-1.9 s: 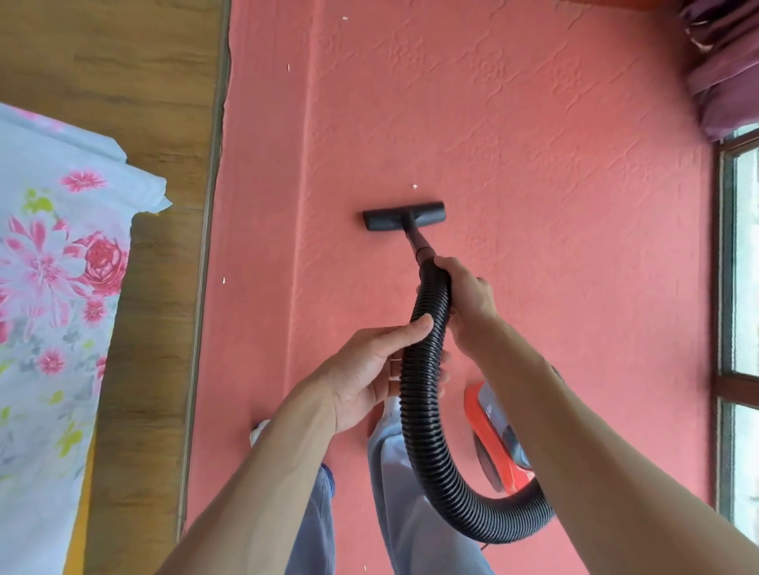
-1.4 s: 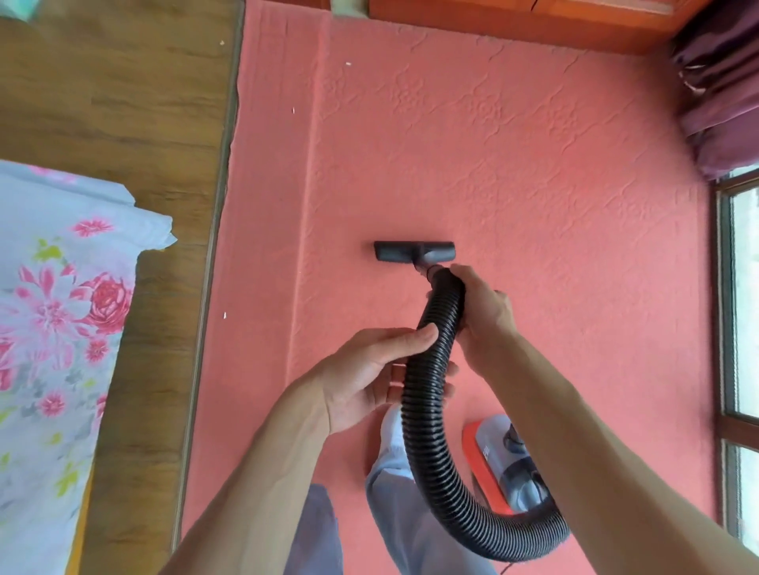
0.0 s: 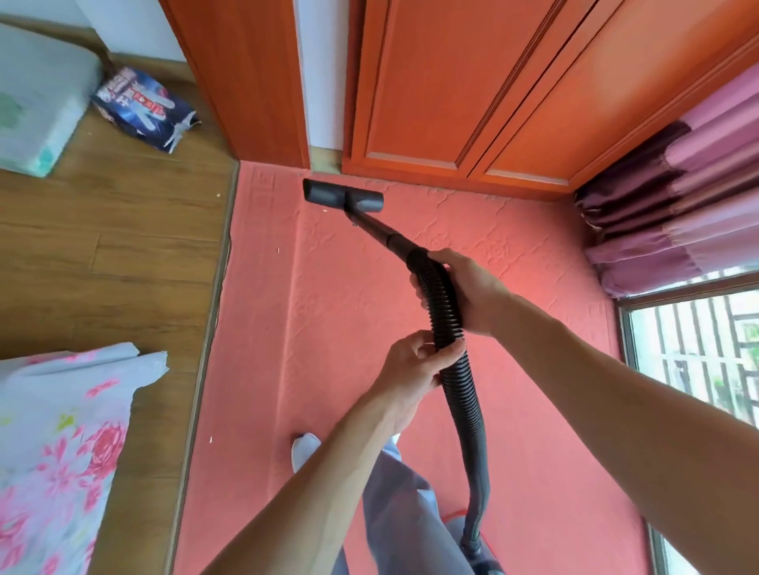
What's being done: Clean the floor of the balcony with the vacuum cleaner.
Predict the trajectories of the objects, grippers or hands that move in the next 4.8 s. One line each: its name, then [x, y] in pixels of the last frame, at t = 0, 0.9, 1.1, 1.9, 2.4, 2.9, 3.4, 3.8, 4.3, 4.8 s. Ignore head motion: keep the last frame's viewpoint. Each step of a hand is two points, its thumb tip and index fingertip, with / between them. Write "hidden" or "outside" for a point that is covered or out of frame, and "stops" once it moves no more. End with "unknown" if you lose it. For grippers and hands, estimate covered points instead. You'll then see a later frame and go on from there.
red canister vacuum cleaner with black hose and nozzle: [445, 314] [415, 229] [386, 231] [337, 238] [352, 243] [349, 240] [369, 241] [351, 235] [316, 275] [305, 303]
left hand: [462, 349]/[458, 349] [429, 230]/[438, 250] [397, 229]/[405, 251] [341, 230]/[350, 243] [354, 245]/[365, 259] [354, 235]/[364, 253] [372, 239]/[381, 254] [356, 235]/[364, 247] [321, 272]/[335, 280] [310, 307]/[322, 311]
right hand: [428, 257]/[411, 275] [393, 183]/[385, 201] [368, 196]/[364, 212] [323, 218]/[328, 236] [346, 225]/[345, 242] [340, 219]/[342, 230] [360, 223]/[360, 234] [335, 212]/[338, 225] [299, 256]/[306, 268] [291, 283]/[300, 291]

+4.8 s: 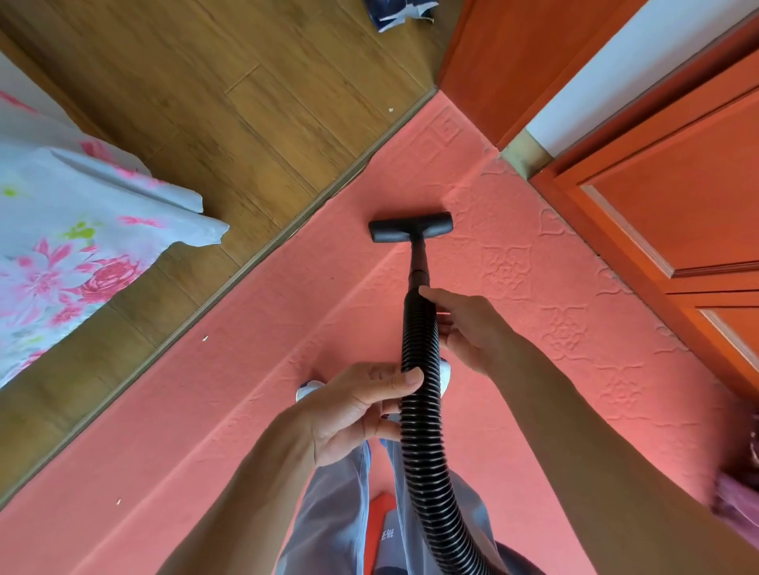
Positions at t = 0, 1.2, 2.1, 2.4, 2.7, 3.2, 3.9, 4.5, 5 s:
red canister vacuum cleaner with black hose and nozzle: [420, 344] [329, 313] [435, 357] [598, 423] outside outside hidden hidden hidden
left hand: [434, 379]/[441, 391] [320, 339]/[336, 357] [447, 392]/[446, 411] [680, 506]/[633, 507] outside unknown
right hand: [418, 294]/[415, 307] [331, 265]/[337, 277] [430, 303]/[423, 317] [598, 348]/[586, 359] outside outside unknown

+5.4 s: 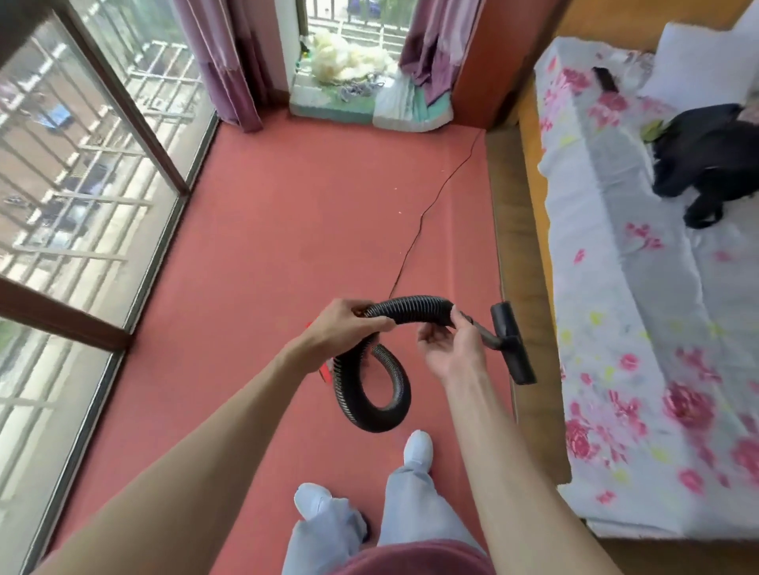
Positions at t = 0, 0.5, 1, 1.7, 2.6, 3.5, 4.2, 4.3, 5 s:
red canister vacuum cleaner with black hose and nozzle: [401, 309] [490, 301] [509, 347] [479, 449] [474, 495] [486, 470] [492, 433] [489, 417] [522, 336]
left hand: [392, 325]/[389, 328] [497, 310]/[484, 319] [517, 352]/[502, 360] [480, 455]/[469, 460] [481, 509]/[470, 517] [492, 484]/[481, 491] [509, 463]/[492, 470] [499, 442]/[481, 449] [536, 341]/[517, 354]
right hand: [444, 307]/[432, 312] [510, 299]/[508, 303] [525, 349]/[521, 354] [496, 447]/[489, 453] [486, 474]/[477, 475] [503, 452]/[487, 457] [499, 400]/[492, 405] [494, 389]/[488, 394] [525, 323]/[520, 330]

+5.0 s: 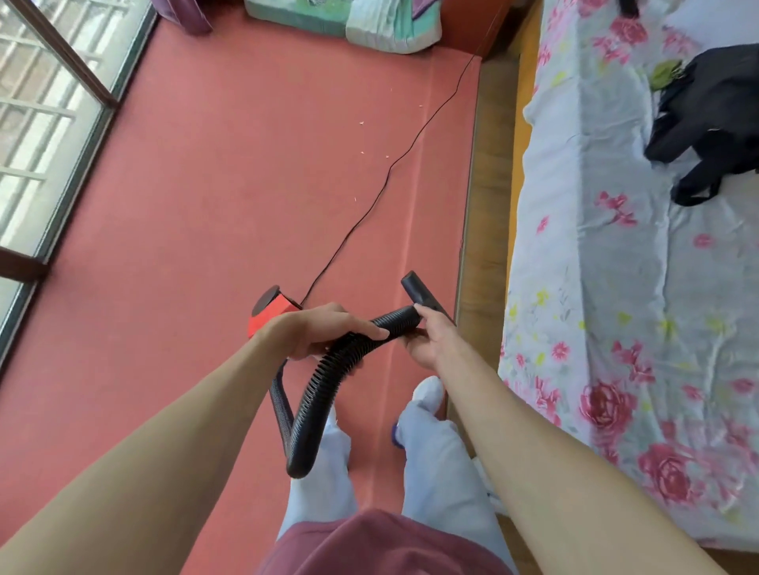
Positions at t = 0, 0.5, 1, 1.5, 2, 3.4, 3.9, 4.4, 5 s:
red canister vacuum cleaner with black hose and nozzle: [389, 325] [425, 295] [419, 332] [396, 351] [406, 342] [429, 230] [433, 110] [431, 100] [404, 109]
left hand: [385, 338]/[367, 350] [437, 295]/[420, 311] [427, 335]/[415, 354] [405, 353]/[394, 371] [418, 339]/[406, 359] [441, 226]/[424, 251] [452, 94]/[438, 125] [441, 66]/[436, 104] [414, 82]/[412, 113]
right hand: [407, 307]/[403, 314] [428, 284]/[426, 289] [415, 316]/[414, 325] [395, 338]/[397, 345] [405, 329]/[407, 335] [437, 216]/[433, 221] [428, 103]/[424, 116] [424, 100]/[422, 110] [397, 110]/[398, 121]

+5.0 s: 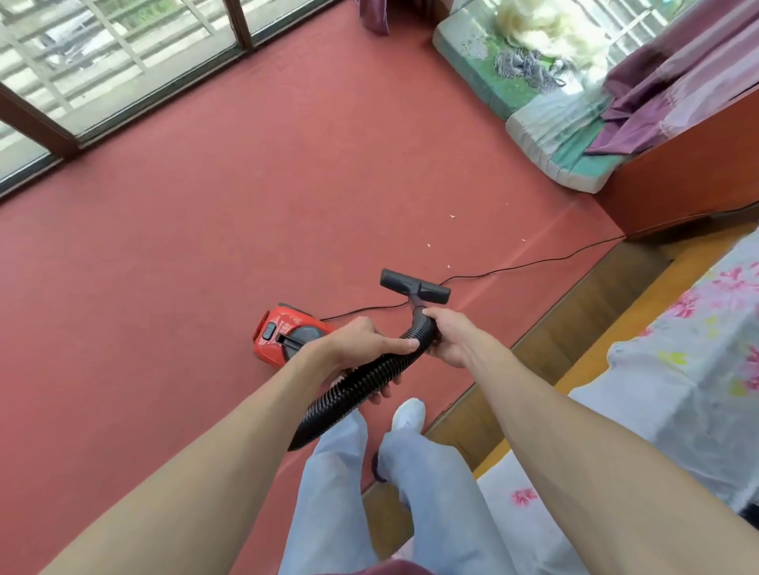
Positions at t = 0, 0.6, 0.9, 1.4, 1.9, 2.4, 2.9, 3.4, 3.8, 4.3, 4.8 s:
red canister vacuum cleaner with black hose and nozzle: [414, 337] [426, 337] [442, 364] [433, 367] [407, 364] [431, 350] [456, 323] [460, 310] [458, 302] [464, 306] [479, 284]
left hand: [423, 348]/[398, 374] [442, 335]/[429, 366] [455, 370]/[446, 394] [443, 378]/[439, 397] [412, 377]/[404, 395] [441, 359]/[434, 383] [463, 330]/[451, 354] [469, 317]/[461, 337] [465, 309]/[455, 329] [473, 310]/[466, 328] [480, 289]/[473, 317]
right hand: [421, 314]/[420, 318] [416, 319]/[419, 327] [430, 347]/[435, 351] [419, 348]/[422, 350] [396, 343]/[400, 349] [418, 329]/[421, 334] [447, 307]/[449, 315] [453, 282]/[457, 295] [455, 284]/[459, 291] [458, 288]/[456, 297] [477, 257]/[479, 263]

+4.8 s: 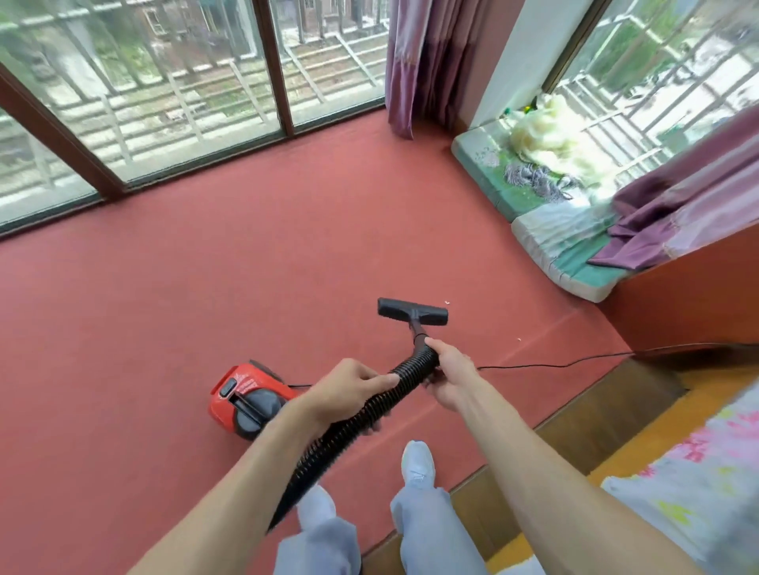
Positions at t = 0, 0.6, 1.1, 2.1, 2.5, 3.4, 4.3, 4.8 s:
red canister vacuum cleaner with black hose and nozzle: [410, 371] [444, 331] [476, 285] [423, 317] [429, 307] [393, 345] [395, 335] [401, 343]
left hand: [398, 375]/[389, 408] [434, 359]/[406, 375] [472, 295]/[454, 310] [423, 311]/[400, 319] [429, 302]/[413, 310] [393, 340]/[378, 348] [394, 322]/[376, 338] [401, 327]/[381, 336]
right hand: [420, 343]/[422, 350] [476, 299]/[478, 309] [499, 272]/[498, 284] [431, 313]/[429, 318] [436, 298]/[440, 307] [401, 338]/[397, 341] [406, 333]/[403, 335] [409, 346]/[406, 344]

